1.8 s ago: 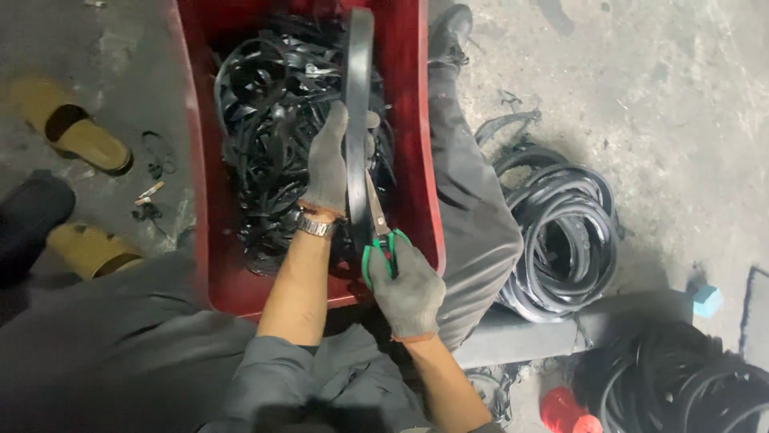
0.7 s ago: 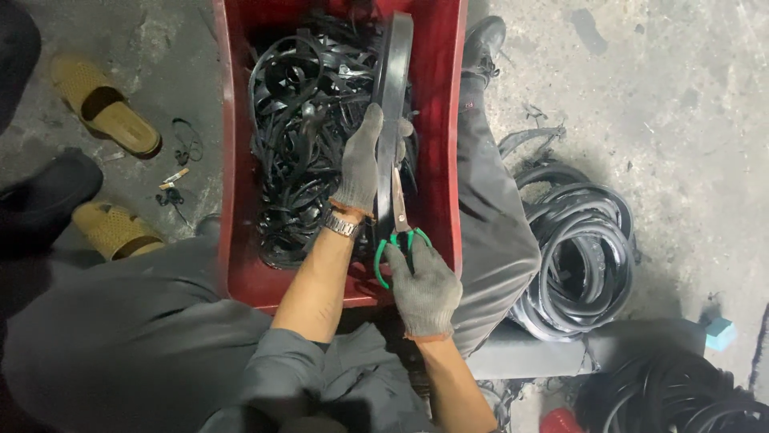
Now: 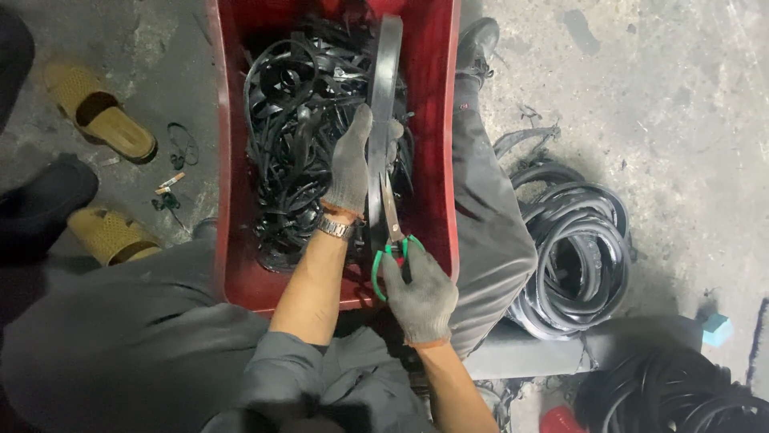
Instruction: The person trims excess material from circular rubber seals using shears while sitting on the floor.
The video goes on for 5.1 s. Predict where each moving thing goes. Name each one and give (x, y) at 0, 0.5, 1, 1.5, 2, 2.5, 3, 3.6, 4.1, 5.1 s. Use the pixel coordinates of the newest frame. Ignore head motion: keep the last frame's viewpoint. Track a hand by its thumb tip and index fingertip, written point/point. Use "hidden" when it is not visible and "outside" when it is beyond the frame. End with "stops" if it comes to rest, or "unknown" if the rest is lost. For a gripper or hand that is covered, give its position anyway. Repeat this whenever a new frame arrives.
green-handled shears: (394, 235) (396, 222) (396, 212) (390, 233) (393, 213) (393, 202) (421, 180) (416, 247) (447, 245) outside
black rubber ring seal: (381, 130) (383, 131) (385, 129) (377, 134) (380, 111) (378, 119) (386, 150) (381, 183) (443, 235) (625, 287)
left hand: (361, 111)/(395, 131) (366, 113)/(395, 132) (367, 116)/(397, 137) (360, 115)/(391, 133) (364, 115)/(393, 134) (368, 118)/(396, 125) (363, 128)/(402, 141) (420, 178)/(423, 176) (524, 183)/(492, 185) (340, 212)/(325, 189)
right hand: (386, 255)/(406, 238) (385, 244)/(407, 230) (385, 233)/(404, 229) (380, 255)/(402, 236) (383, 234)/(398, 227) (383, 221)/(400, 215) (406, 205)/(420, 196) (398, 268)/(418, 252) (410, 254)/(422, 235) outside/(744, 293)

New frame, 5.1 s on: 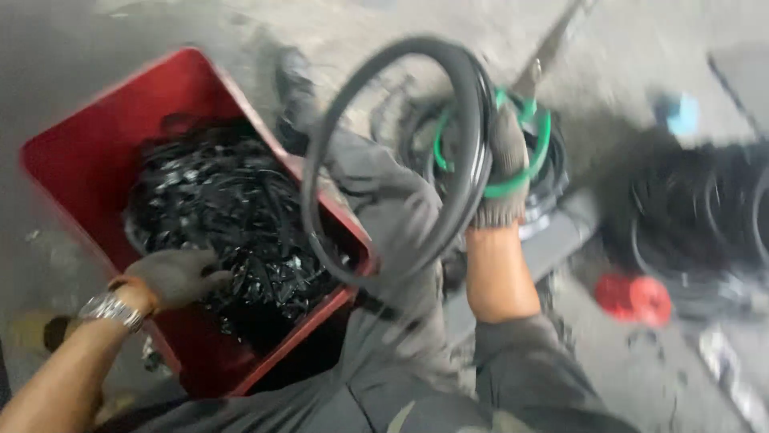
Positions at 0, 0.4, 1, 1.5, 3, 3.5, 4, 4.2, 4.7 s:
green-handled shears: (519, 106) (531, 205) (538, 264) (454, 201) (537, 29) (261, 79) (229, 167) (198, 187) (207, 192)
black rubber ring seal: (399, 162) (500, 145) hidden hidden hidden hidden hidden hidden hidden
black rubber ring seal: hidden hidden hidden hidden (408, 50) (195, 164) (172, 199) (192, 207) (209, 197)
left hand: (229, 278)/(215, 270) (254, 275)/(243, 268) (215, 275)/(202, 269) (131, 322)/(119, 317) (167, 250)/(167, 241) (136, 124)/(202, 141) (184, 163)/(204, 148) (195, 166)/(211, 155) (237, 174)/(228, 167)
right hand: (510, 107)/(472, 91) (624, 156)/(601, 156) (519, 253)/(511, 262) (441, 208)/(455, 209) (479, 23)/(480, 3) (236, 99)/(232, 88) (211, 188)/(233, 171) (201, 224)/(217, 181) (213, 219)/(214, 187)

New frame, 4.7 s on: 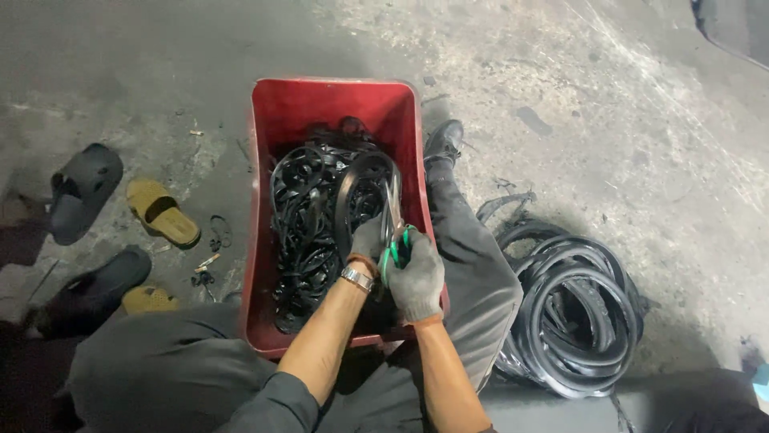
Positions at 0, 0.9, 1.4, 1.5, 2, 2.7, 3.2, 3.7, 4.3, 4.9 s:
green-handled shears: (396, 232) (411, 239) (390, 225) (392, 234) (440, 240) (411, 240) (422, 256) (403, 240) (383, 255) (471, 218)
black rubber ring seal: (367, 229) (377, 234) (365, 225) (362, 227) (381, 247) (376, 237) (386, 245) (373, 236) (356, 236) (397, 229)
left hand: (398, 226)/(393, 217) (382, 227)/(394, 223) (388, 256)/(399, 258) (383, 262)/(391, 264) (329, 229)/(327, 246) (400, 270)/(411, 263) (398, 298)/(401, 293) (392, 257)/(405, 247) (401, 282)/(410, 289) (314, 202)/(320, 202)
right hand: (386, 252)/(403, 232) (390, 250)/(420, 238) (377, 240)/(397, 225) (375, 238)/(394, 226) (409, 245)/(419, 230) (390, 250)/(414, 235) (397, 260)/(420, 251) (393, 254)/(409, 238) (375, 266)/(393, 247) (445, 229)/(455, 218)

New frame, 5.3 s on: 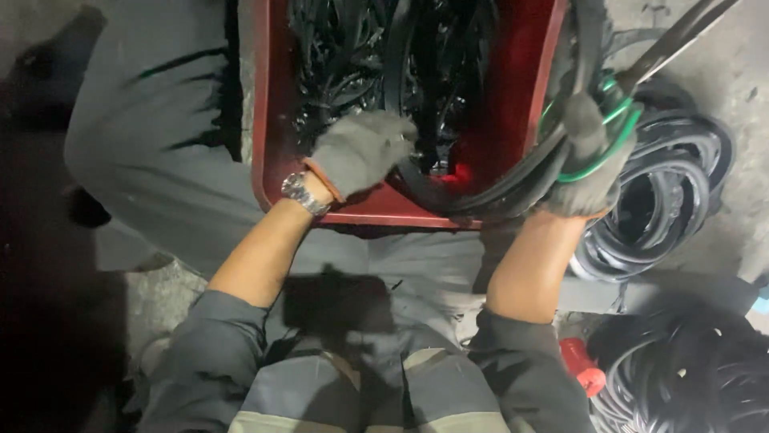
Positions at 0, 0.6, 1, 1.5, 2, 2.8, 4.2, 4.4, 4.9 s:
green-handled shears: (625, 84) (582, 99) (549, 225) (562, 196) (580, 211) (550, 213) (537, 177) (521, 174) (586, 163)
black rubber ring seal: (493, 84) (479, 124) (474, 144) (482, 148) (487, 160) (456, 158) (462, 153) (460, 149) (504, 150)
left hand: (409, 143)/(409, 124) (427, 218)/(430, 214) (439, 250)/(444, 242) (448, 228)/(449, 227) (410, 152)/(419, 143) (436, 169)/(433, 169) (387, 123)/(386, 121) (372, 155)/(381, 152) (398, 152)/(398, 149)
right hand: (571, 102)/(579, 82) (565, 139)/(570, 127) (534, 207)/(520, 199) (524, 204)/(540, 182) (538, 226)/(578, 189) (505, 211)/(561, 179) (516, 183)/(518, 165) (494, 172)/(523, 141) (558, 173)/(560, 149)

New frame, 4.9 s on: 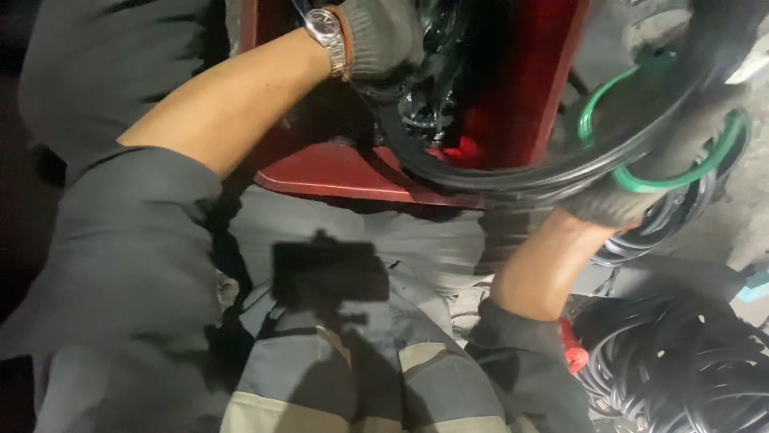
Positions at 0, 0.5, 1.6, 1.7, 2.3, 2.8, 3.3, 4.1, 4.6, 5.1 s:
green-handled shears: (679, 120) (568, 155) (663, 175) (663, 172) (745, 325) (724, 248) outside outside (710, 98) outside
black rubber ring seal: (553, 78) (530, 84) (545, 103) (546, 103) (591, 206) (611, 117) (623, 110) (505, 110) (482, 122) (466, 62)
left hand: (404, 58)/(405, 53) (412, 142)/(404, 143) unknown
right hand: (637, 131)/(640, 92) (535, 183)/(523, 150) (554, 204)/(580, 171) (556, 202)/(582, 170) (593, 209)/(616, 178) (635, 190)/(659, 162) (630, 177)/(649, 151) (647, 113)/(654, 91) (645, 105)/(647, 89) outside

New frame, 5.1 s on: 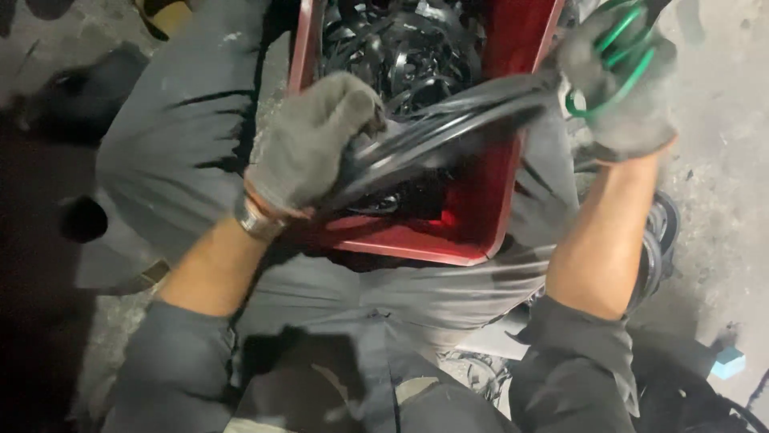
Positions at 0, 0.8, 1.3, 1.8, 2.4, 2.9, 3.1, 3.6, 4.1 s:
green-handled shears: (625, 48) (504, 180) (515, 208) (487, 205) (476, 195) (469, 202) (464, 195) (463, 215) (483, 256)
black rubber ring seal: (439, 138) (471, 142) (460, 162) (448, 155) (459, 156) (437, 145) (452, 140) (436, 153) (435, 173)
left hand: (363, 96)/(373, 120) (450, 173)/(444, 166) (416, 104)/(406, 104) (429, 143)/(418, 136) (463, 151)/(437, 155) (438, 89)/(416, 58) (472, 134)/(431, 110) (446, 98)/(416, 109) (414, 38)/(400, 39)
right hand: (573, 61)/(576, 57) (458, 192)/(466, 177) (475, 213)/(479, 185) (446, 218)/(454, 189) (437, 211)/(439, 204) (426, 220)/(428, 206) (424, 216)/(430, 209) (426, 232)/(427, 206) (453, 248)/(448, 212)

